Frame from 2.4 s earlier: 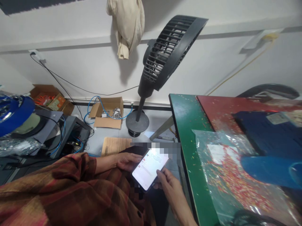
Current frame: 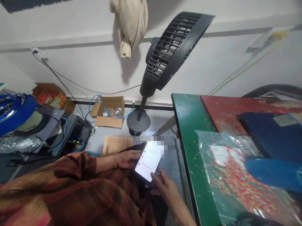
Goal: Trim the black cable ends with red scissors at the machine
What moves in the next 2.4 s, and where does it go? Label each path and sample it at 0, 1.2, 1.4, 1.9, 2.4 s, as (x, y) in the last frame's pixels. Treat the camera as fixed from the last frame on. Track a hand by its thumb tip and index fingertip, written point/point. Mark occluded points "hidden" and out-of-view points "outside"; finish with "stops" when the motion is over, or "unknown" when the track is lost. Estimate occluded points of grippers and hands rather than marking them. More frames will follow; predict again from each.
right hand: (151, 172)/(151, 168) (148, 178)/(148, 172) stops

